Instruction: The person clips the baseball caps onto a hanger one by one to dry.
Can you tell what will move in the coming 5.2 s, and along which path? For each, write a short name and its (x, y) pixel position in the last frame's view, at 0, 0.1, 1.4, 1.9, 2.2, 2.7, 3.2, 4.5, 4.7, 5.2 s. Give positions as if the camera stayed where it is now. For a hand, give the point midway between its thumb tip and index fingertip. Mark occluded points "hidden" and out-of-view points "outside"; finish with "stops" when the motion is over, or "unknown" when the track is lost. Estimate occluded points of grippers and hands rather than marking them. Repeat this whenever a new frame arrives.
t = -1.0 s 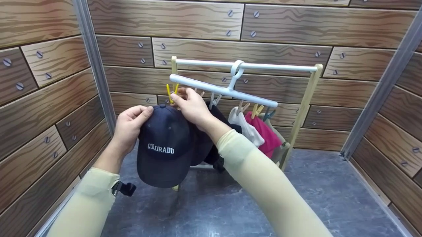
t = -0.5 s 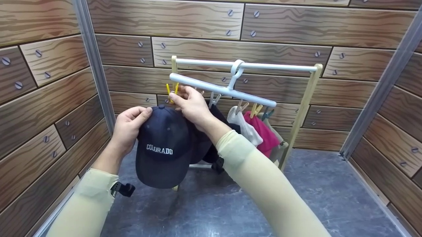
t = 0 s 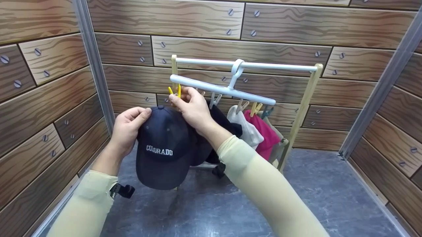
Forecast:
navy COLORADO baseball cap: (164, 147) (164, 148) (172, 158) (174, 159) (175, 160) (180, 163) (184, 164) (193, 167) (194, 168) (196, 169)
pale blue clip hanger with caps: (225, 90) (225, 90) (226, 92) (227, 92) (228, 93) (229, 93) (230, 94) (233, 95) stops
yellow clothes peg: (175, 95) (176, 95) (185, 104) (189, 105) (192, 108) (198, 109) (206, 112) (221, 113) (223, 116) (226, 122)
left hand: (159, 118) (160, 119) (168, 127) (170, 128) (171, 129) (175, 131) (179, 132) (188, 135) (189, 136) (192, 137)
right hand: (180, 98) (180, 98) (188, 107) (194, 107) (197, 111) (203, 114) (210, 116) (223, 119) (225, 120) (228, 122)

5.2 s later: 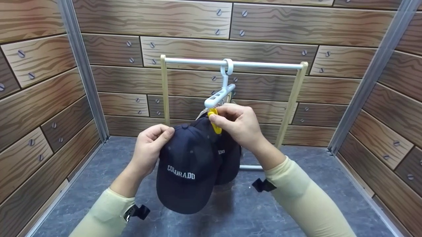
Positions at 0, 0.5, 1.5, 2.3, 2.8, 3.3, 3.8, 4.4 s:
navy COLORADO baseball cap: (187, 169) (189, 170) (196, 169) (200, 166) (201, 167) (202, 165) (205, 167) (214, 171)
yellow clothes peg: (215, 121) (212, 120) (205, 120) (204, 119) (206, 120) (207, 120) (210, 127) (219, 133)
left hand: (182, 137) (185, 138) (192, 138) (196, 135) (197, 134) (199, 135) (203, 141) (211, 149)
right hand: (217, 121) (216, 117) (211, 116) (211, 116) (211, 115) (212, 116) (215, 125) (228, 131)

